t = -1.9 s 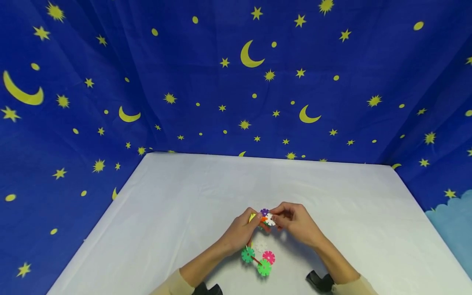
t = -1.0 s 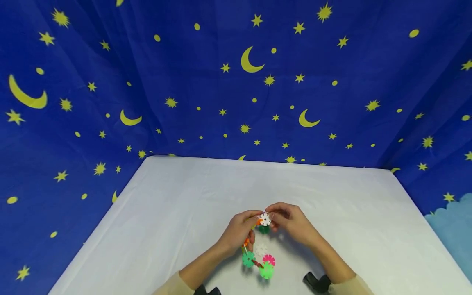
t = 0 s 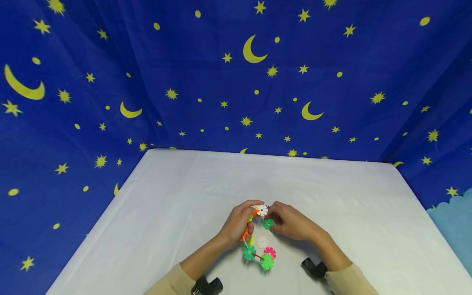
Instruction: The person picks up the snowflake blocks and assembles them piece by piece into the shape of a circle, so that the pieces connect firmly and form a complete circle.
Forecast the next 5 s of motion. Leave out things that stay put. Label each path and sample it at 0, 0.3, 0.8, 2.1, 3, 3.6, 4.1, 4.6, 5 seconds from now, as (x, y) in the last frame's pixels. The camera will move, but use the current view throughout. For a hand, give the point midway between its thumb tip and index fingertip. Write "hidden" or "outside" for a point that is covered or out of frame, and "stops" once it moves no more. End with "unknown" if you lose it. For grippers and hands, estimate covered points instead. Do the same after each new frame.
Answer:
white snowflake block: (263, 211) (261, 208) (261, 209) (260, 213) (255, 210) stops
dark green snowflake block: (268, 224) (270, 221) (271, 211) (266, 211) stops
white snowflake block: (263, 242) (263, 242) (263, 242) (263, 242) (266, 240) (267, 239) (272, 220) (273, 211) (274, 211)
right hand: (267, 224) (270, 221) (271, 211) (268, 214) (261, 245) (265, 240) (272, 218) (274, 209) (272, 208)

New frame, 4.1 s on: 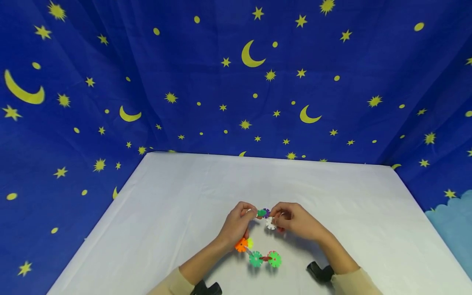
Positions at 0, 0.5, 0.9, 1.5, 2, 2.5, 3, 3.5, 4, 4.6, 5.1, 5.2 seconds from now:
dark green snowflake block: (261, 213) (263, 213) (263, 215) (264, 217) (260, 214) (255, 210) (252, 209) (254, 209) (255, 213) stops
white snowflake block: (271, 223) (272, 213) (272, 214) (271, 217) (266, 218) (260, 208) (257, 206) (257, 207) (260, 210) stops
yellow snowflake block: (249, 243) (249, 243) (249, 243) (249, 243) (249, 243) (249, 243) (249, 243) (261, 238) (268, 238) (269, 214) stops
left hand: (255, 210) (256, 211) (256, 212) (258, 214) (257, 214) (255, 203) (252, 201) (252, 200) (255, 205) stops
right hand: (271, 221) (273, 211) (271, 211) (269, 214) (265, 214) (266, 209) (255, 244) (265, 239) (265, 240) (271, 214) stops

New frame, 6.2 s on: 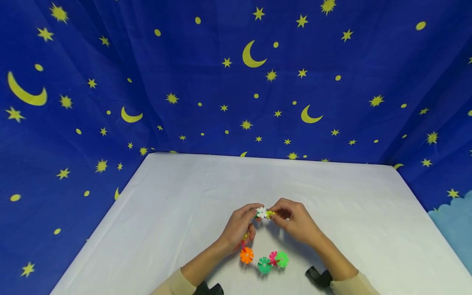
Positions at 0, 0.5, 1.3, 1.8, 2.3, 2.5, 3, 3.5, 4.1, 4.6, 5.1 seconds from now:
purple snowflake block: (267, 214) (267, 214) (267, 214) (267, 214) (274, 220) (276, 223) (279, 226) (275, 216) (272, 219) stops
right hand: (267, 216) (266, 217) (266, 216) (266, 217) (271, 223) (273, 226) (276, 227) (272, 213) (268, 214) stops

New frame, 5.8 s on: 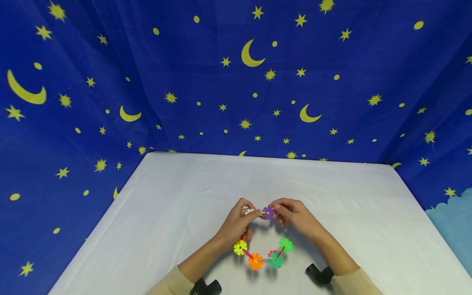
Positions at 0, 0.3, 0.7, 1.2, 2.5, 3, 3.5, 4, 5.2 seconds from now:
multicolored snowflake block chain: (255, 259) (256, 257) (254, 262) (257, 261) (259, 261) (260, 262) (261, 263) (260, 252) (260, 242)
yellow snowflake block: (263, 213) (261, 212) (258, 212) (256, 212) (255, 214) (256, 214) (256, 214) (250, 207) (252, 211)
purple snowflake block: (268, 213) (267, 211) (263, 210) (261, 210) (261, 211) (261, 213) (263, 211) (254, 204) (257, 208)
pink snowflake block: (274, 255) (274, 255) (274, 255) (274, 252) (273, 213) (272, 214) (270, 212) (263, 205) (266, 210)
left hand: (256, 211) (255, 209) (252, 210) (256, 205) (256, 207) (258, 209) (258, 208) (250, 201) (253, 205)
right hand: (270, 208) (271, 234) (274, 246) (271, 251) (271, 218) (270, 219) (268, 216) (276, 226) (275, 211)

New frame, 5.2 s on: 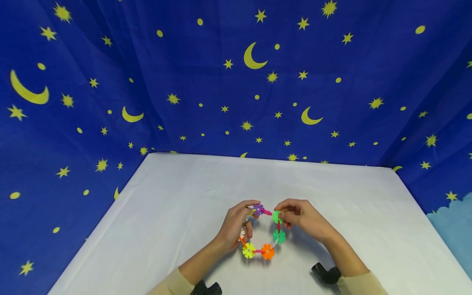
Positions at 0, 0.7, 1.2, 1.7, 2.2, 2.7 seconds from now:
multicolored snowflake block chain: (261, 244) (262, 246) (262, 246) (264, 244) (270, 234) (269, 231)
white snowflake block: (242, 234) (244, 235) (243, 235) (246, 234) (253, 225) (250, 223)
yellow snowflake block: (253, 212) hidden hidden (255, 213) (266, 208) (259, 205)
purple snowflake block: (258, 210) (260, 210) (260, 211) (262, 210) (274, 206) (266, 204)
pink snowflake block: (267, 212) (268, 215) (268, 215) (269, 214) (280, 209) (273, 205)

